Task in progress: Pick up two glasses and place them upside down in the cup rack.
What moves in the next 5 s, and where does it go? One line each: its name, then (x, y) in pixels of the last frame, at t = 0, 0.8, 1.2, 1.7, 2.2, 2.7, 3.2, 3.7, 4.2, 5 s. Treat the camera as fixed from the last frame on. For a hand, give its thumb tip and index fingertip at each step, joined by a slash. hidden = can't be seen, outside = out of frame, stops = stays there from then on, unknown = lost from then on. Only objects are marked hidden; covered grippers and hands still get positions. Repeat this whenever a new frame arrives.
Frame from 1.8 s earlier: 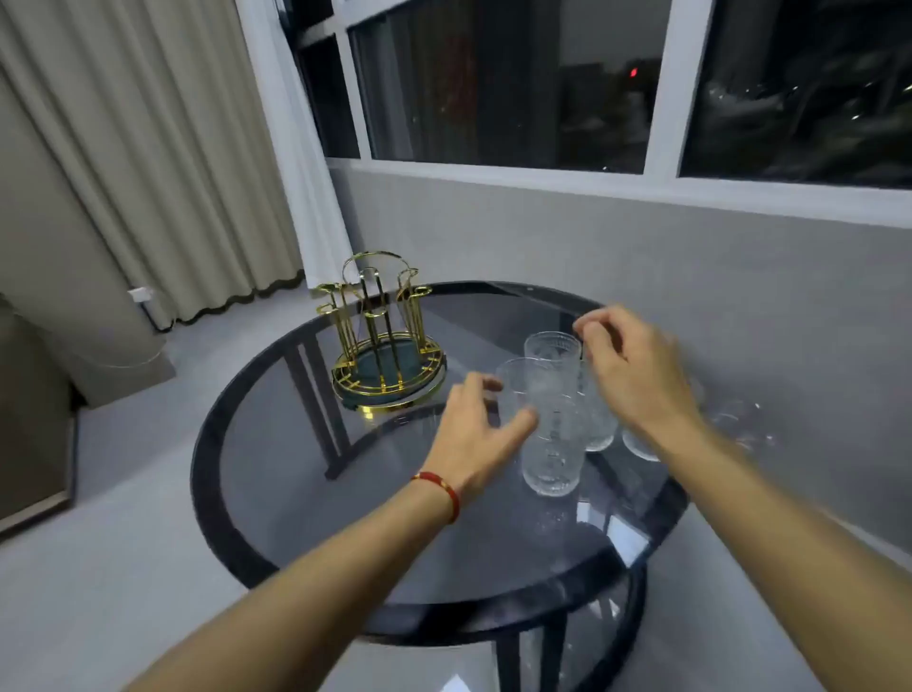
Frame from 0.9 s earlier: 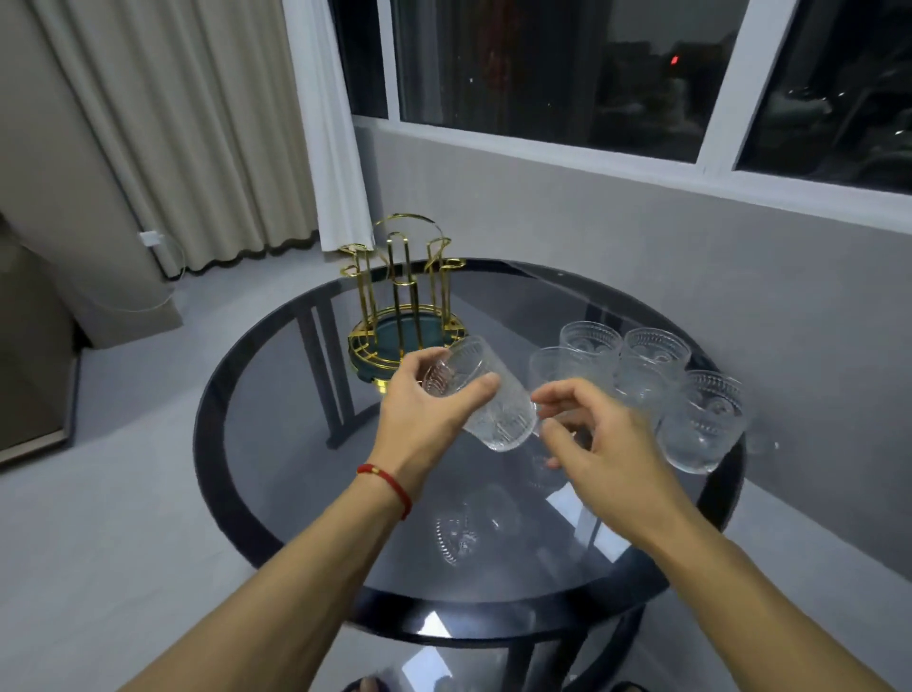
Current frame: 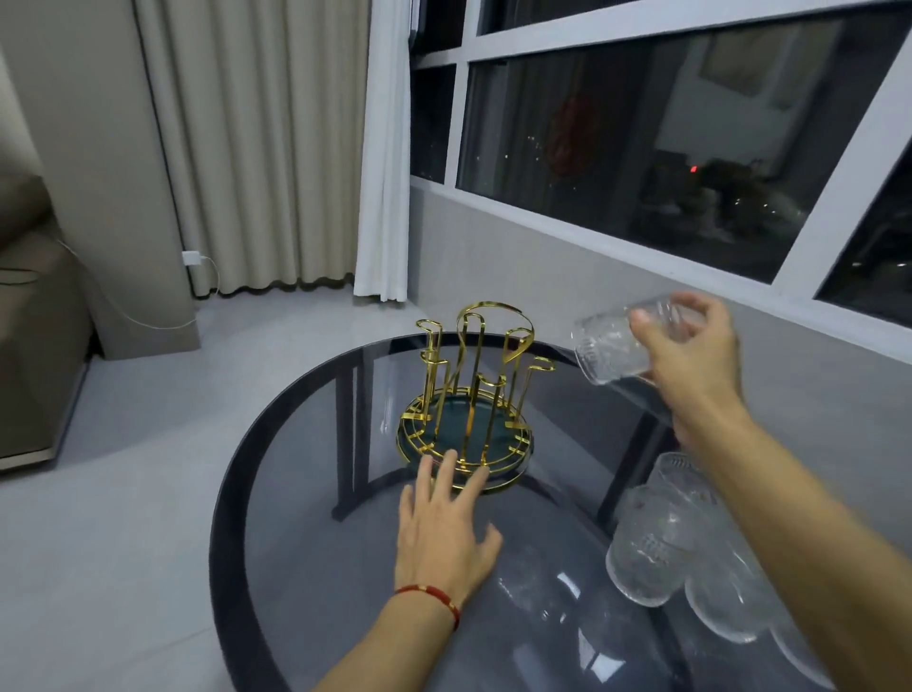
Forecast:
clear textured drinking glass: (627, 340) (468, 333) (469, 343) stops
clear textured drinking glass: (651, 548) (651, 548) (651, 548) (651, 548) (651, 548) (648, 538) (545, 495) (616, 447) (567, 321) (512, 358)
left hand: (495, 518)/(485, 460) (493, 520)/(483, 460) (494, 518)/(482, 460) (492, 523)/(483, 468) (621, 570)/(588, 491) (708, 560)/(615, 466) (562, 480)/(506, 458) (500, 505)/(480, 465) (502, 519)/(480, 458) (504, 523)/(479, 459)
right hand: (631, 311)/(668, 295) (466, 326)/(456, 296) (461, 312)/(453, 307) (571, 311)/(555, 312) (743, 530)/(712, 491) (741, 555)/(708, 520) (588, 503)/(560, 492) (635, 436)/(669, 401) (581, 305)/(601, 287) (521, 361)/(512, 318)

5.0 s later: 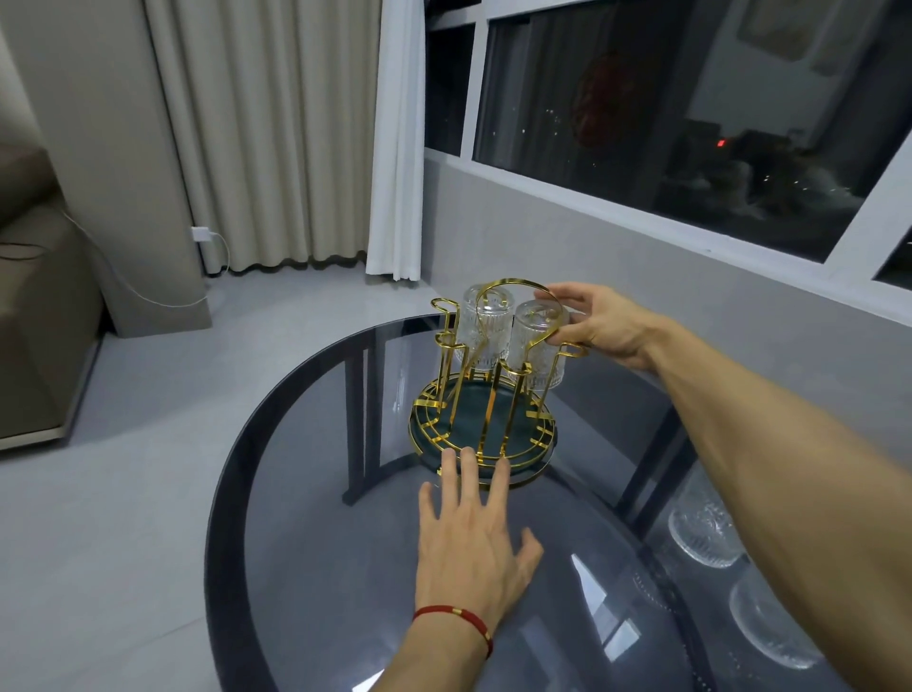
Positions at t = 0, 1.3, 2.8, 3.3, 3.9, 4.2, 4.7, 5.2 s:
clear textured drinking glass: (774, 618) (774, 618) (612, 383) (450, 262) (438, 328) (431, 335) (444, 337) (444, 337)
left hand: (527, 525)/(500, 453) (832, 660)/(832, 570) (514, 511)/(499, 453) (506, 515)/(497, 448) (503, 518)/(497, 449) (498, 519)/(493, 449) (511, 519)/(499, 453) (697, 614)/(718, 546)
right hand: (547, 346)/(537, 298) outside (640, 404)/(678, 340) (444, 212)/(464, 178) (428, 316)/(426, 274) (445, 317)/(434, 288) (583, 477)/(562, 438) outside

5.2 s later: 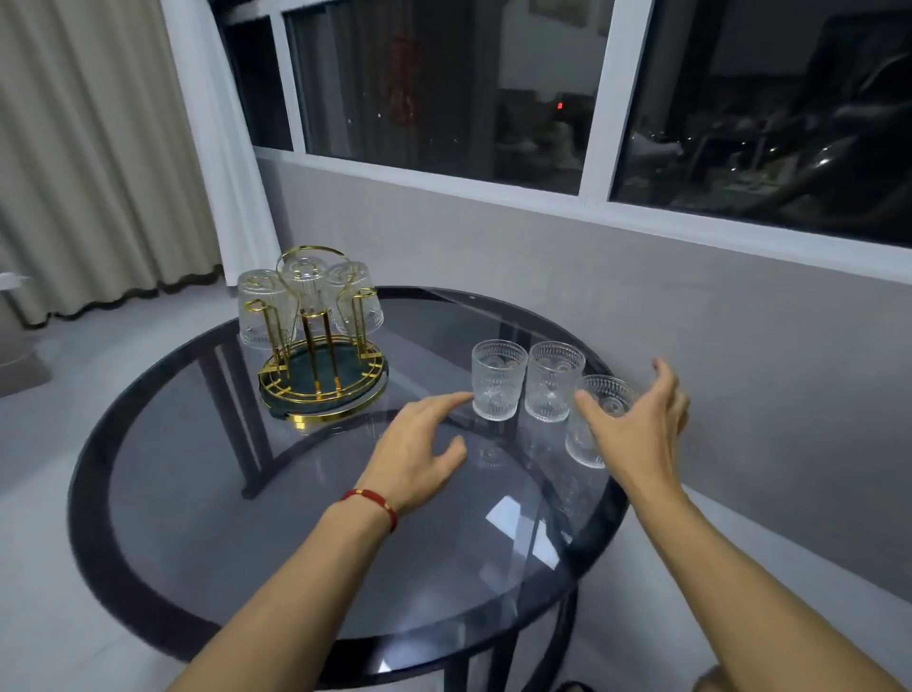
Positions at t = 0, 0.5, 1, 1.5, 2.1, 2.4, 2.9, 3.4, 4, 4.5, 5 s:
clear textured drinking glass: (596, 419) (592, 409) (437, 398) (411, 322) (363, 297) (362, 321) stops
clear textured drinking glass: (553, 381) (553, 381) (553, 381) (553, 381) (553, 381) (553, 381) (553, 381) (553, 381) (554, 386) (465, 400) (372, 348)
left hand: (458, 439)/(468, 394) (506, 461)/(502, 408) (431, 383)/(396, 365) (352, 433)/(335, 386) (355, 435)/(335, 388) (356, 434)/(335, 388) (357, 435)/(336, 389) (443, 427)/(429, 391) (492, 427)/(481, 401) (477, 394)/(437, 358) (315, 383)/(323, 386)
right hand: (576, 397)/(648, 365) (564, 445)/(603, 404) (439, 406)/(451, 379) (412, 313)/(452, 286) (344, 284)/(389, 245) (340, 319)/(363, 272) (368, 344)/(383, 284) (544, 393)/(578, 353) (530, 397)/(576, 382) (449, 440)/(471, 367) (379, 329)/(403, 309)

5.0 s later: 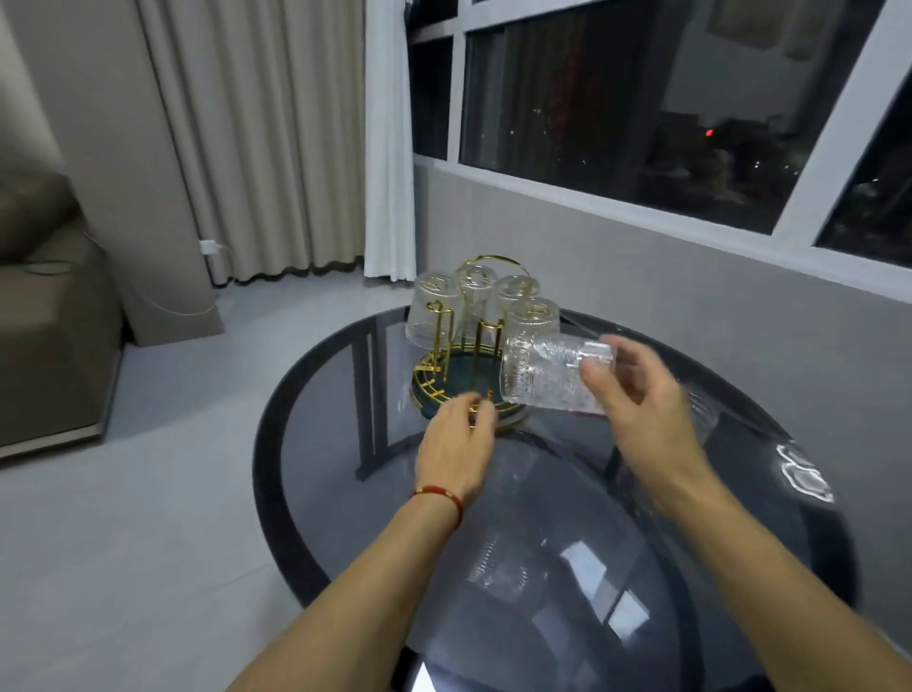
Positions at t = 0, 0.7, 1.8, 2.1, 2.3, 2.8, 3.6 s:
clear textured drinking glass: (557, 372) (440, 315) (435, 336) stops
clear textured drinking glass: (697, 414) (697, 414) (697, 414) (674, 431) (664, 439) (580, 433) (487, 323)
left hand: (484, 395)/(483, 398) (485, 449)/(469, 411) (544, 453)/(530, 408) (557, 467)/(545, 417) (562, 465)/(549, 415) (554, 399)/(516, 391) (485, 451)/(466, 411)
right hand: (581, 357)/(596, 337) (423, 295)/(447, 259) (670, 446)/(749, 417) (634, 445)/(688, 435) (624, 450)/(671, 442) (567, 448)/(576, 418) (473, 322)/(497, 265)

